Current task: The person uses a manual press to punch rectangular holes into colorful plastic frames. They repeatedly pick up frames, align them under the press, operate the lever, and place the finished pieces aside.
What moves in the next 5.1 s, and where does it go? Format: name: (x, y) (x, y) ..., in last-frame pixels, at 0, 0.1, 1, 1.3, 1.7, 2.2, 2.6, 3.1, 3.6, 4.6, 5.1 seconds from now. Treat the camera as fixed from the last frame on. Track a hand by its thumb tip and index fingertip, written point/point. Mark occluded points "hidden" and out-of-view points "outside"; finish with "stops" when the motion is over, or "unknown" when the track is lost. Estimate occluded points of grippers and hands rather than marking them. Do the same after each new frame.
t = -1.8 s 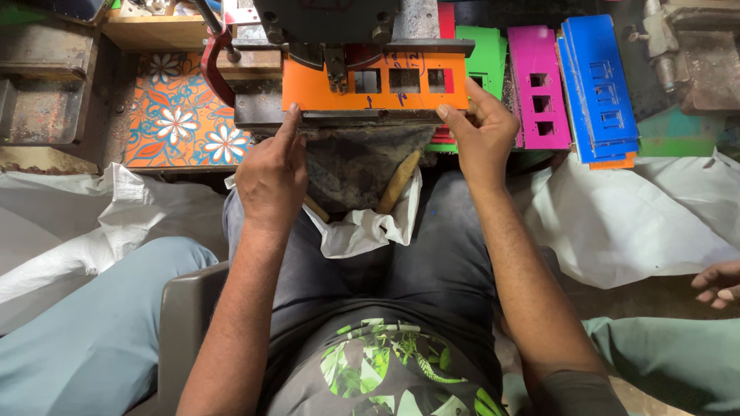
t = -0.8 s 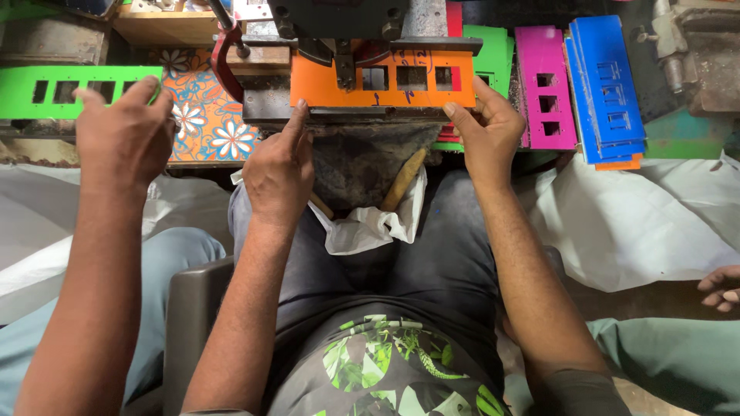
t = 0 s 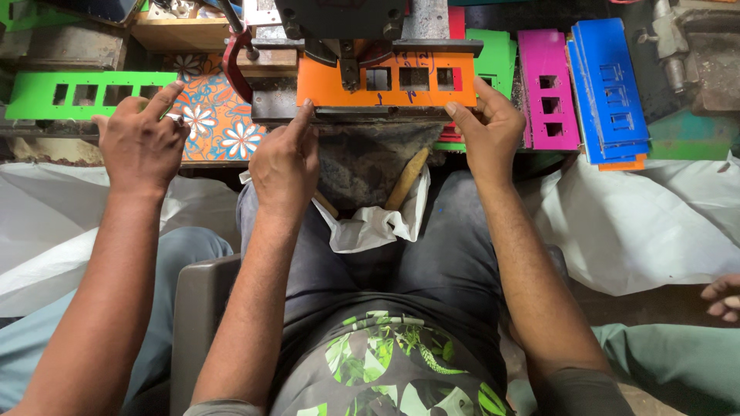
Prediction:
orange plastic frame with pen marks: (386, 80) (386, 79) (388, 71) (386, 65) (392, 58) (388, 71) (388, 117) (390, 214) (516, 167) (226, 187) (225, 120)
left hand: (313, 131)/(310, 101) (313, 129)/(311, 102) (308, 101)/(298, 87) (299, 81)/(292, 75) (297, 75)/(301, 80) (302, 85)/(306, 86) (302, 133)/(307, 134) (314, 194)/(321, 191) (243, 161)/(238, 151) (328, 334)/(329, 324) (211, 155)/(202, 157)
right hand: (451, 106)/(471, 73) (451, 105)/(471, 73) (457, 99)/(476, 69) (469, 80)/(481, 59) (466, 78)/(476, 54) (462, 86)/(477, 59) (470, 141)/(477, 106) (487, 243)/(474, 225) (549, 239)/(539, 236) (292, 215)/(288, 221) (257, 188)/(264, 173)

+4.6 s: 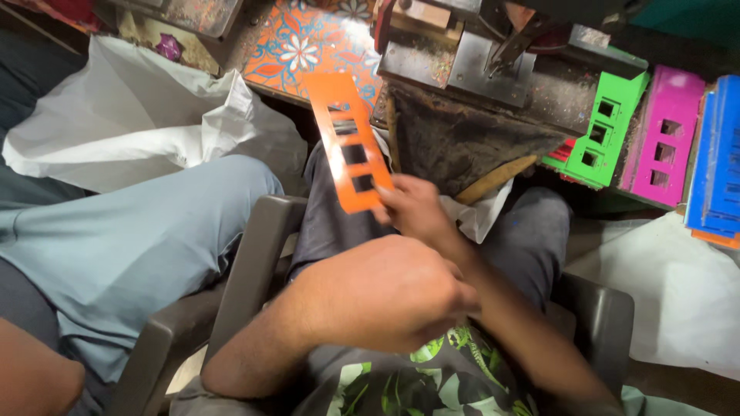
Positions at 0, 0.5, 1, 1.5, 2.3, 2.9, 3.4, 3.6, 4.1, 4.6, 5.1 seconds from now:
orange plastic frame with pen marks: (348, 141) (354, 68) (388, 65) (424, 70) stops
green plastic frame: (604, 122) (604, 122) (604, 122) (647, 109) (607, 171) (595, 116) (524, 72) (526, 72) (526, 74) (529, 73) (532, 70)
left hand: (437, 327)/(440, 317) (316, 100)/(304, 99) (349, 92)/(340, 81) (401, 138)/(395, 138) (543, 146)/(538, 159) (520, 101)/(506, 114) (439, 97)/(447, 66) (438, 98)/(448, 69) (438, 103)/(447, 73) (441, 102)/(450, 73) (444, 100)/(453, 70)
right hand: (381, 187)/(373, 192) (351, 148)/(359, 135) (627, 151)/(631, 167) (671, 156)/(665, 165) (726, 159)/(707, 162) (655, 166)/(671, 144) (583, 123)/(606, 102) (584, 122)/(607, 102) (581, 124)/(607, 105) (585, 121)/(610, 103) (590, 118)/(615, 98)

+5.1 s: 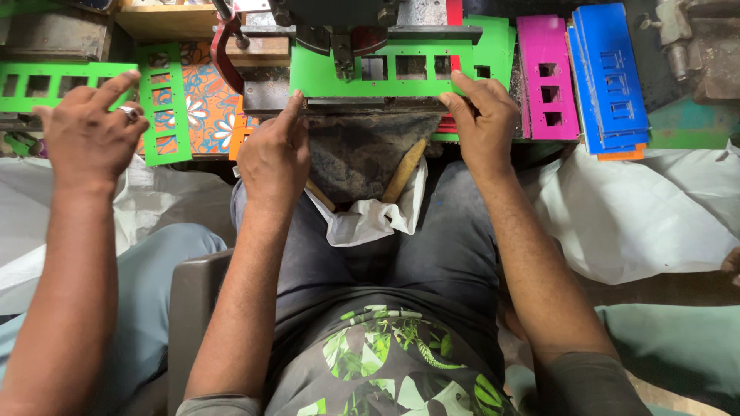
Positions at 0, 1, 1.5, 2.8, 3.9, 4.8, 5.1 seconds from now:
green plastic frame: (382, 68) (382, 64) (382, 63) (382, 55) (384, 82) (238, 106) (239, 119)
left hand: (304, 123)/(299, 94) (303, 119)/(299, 89) (302, 117)/(299, 87) (279, 58)/(285, 83) (285, 80)/(289, 93) (225, 106)/(207, 113) (224, 116)/(206, 121)
right hand: (443, 97)/(454, 73) (445, 92)/(454, 69) (445, 91)/(455, 68) (474, 52)/(492, 22) (474, 72)/(495, 36) (253, 193)/(251, 203) (496, 111)/(511, 121)

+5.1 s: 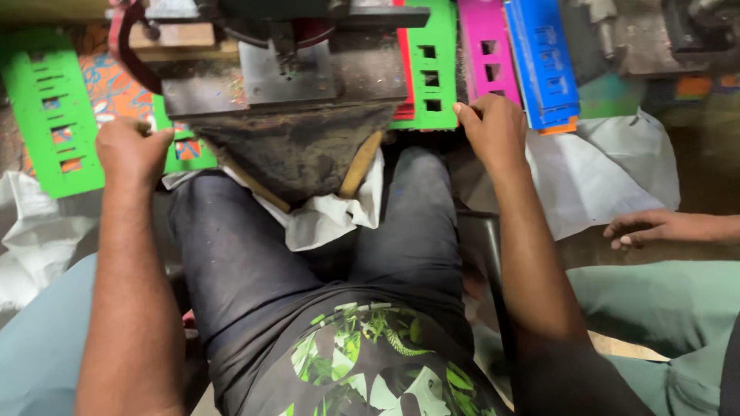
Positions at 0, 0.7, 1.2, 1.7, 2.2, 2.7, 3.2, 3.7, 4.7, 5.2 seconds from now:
green plastic frame: (431, 64) (498, 46) (438, 138) (418, 106) (428, 76) (420, 58) (418, 58) (407, 57) (336, 59) (339, 57)
left hand: (174, 127)/(153, 134) (192, 151)/(200, 155) (374, 141)/(382, 139) (336, 134)/(325, 119) (368, 129)/(358, 109) (367, 129)/(356, 89) (363, 132)/(355, 88) (354, 129)/(343, 87) (275, 130)/(262, 95) (281, 126)/(270, 94)
right hand: (457, 109)/(469, 116) (570, 75)/(565, 81) (524, 133)/(528, 101) (497, 125)/(499, 102) (499, 96)/(506, 69) (489, 86)/(498, 61) (487, 87)/(496, 61) (475, 86)/(485, 60) (410, 87)/(417, 64) (415, 84)/(422, 63)

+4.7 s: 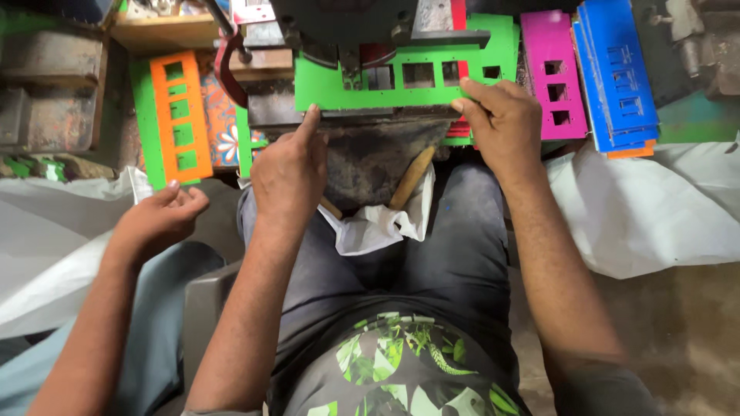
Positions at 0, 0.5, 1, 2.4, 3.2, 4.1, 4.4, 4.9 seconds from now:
green plastic frame: (387, 77) (394, 75) (393, 75) (394, 79) (395, 75) (396, 66) stops
left hand: (324, 140)/(316, 109) (330, 137)/(322, 108) (331, 138)/(321, 105) (328, 140)/(320, 110) (322, 128)/(319, 105) (301, 86)/(301, 77) (300, 85)/(299, 75) (301, 84)/(303, 84)
right hand: (456, 104)/(465, 82) (462, 101)/(470, 81) (461, 100)/(470, 79) (461, 103)/(471, 81) (462, 103)/(471, 79) (487, 42)/(507, 7) (482, 38)/(498, 6) (479, 41)/(496, 8)

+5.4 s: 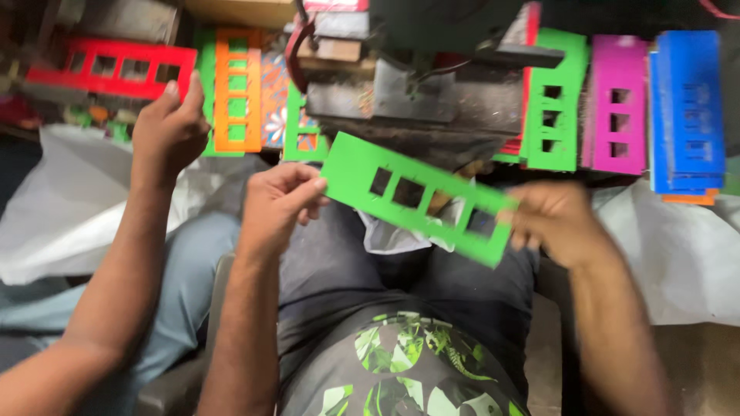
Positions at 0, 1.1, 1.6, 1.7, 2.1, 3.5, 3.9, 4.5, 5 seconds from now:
green plastic frame: (416, 199) (304, 138) stops
magenta plastic frame: (619, 104) (619, 104) (612, 108) (608, 109) (628, 85) (526, 108) (524, 110) (523, 109) (455, 99)
left hand: (318, 178)/(321, 182) (285, 107)/(285, 99) (292, 119)/(282, 96) (297, 118)/(280, 96) (317, 170)/(314, 173) (431, 173)/(427, 123) (431, 177)/(424, 123) (431, 177)/(422, 123) (370, 158)/(362, 111)
right hand: (503, 214)/(498, 205) (526, 171)/(519, 174) (584, 151)/(611, 157) (582, 152)/(610, 162) (628, 156)/(632, 159) (582, 143)/(618, 104) (580, 142)/(613, 104) (577, 142)/(601, 107) (511, 133)/(534, 99)

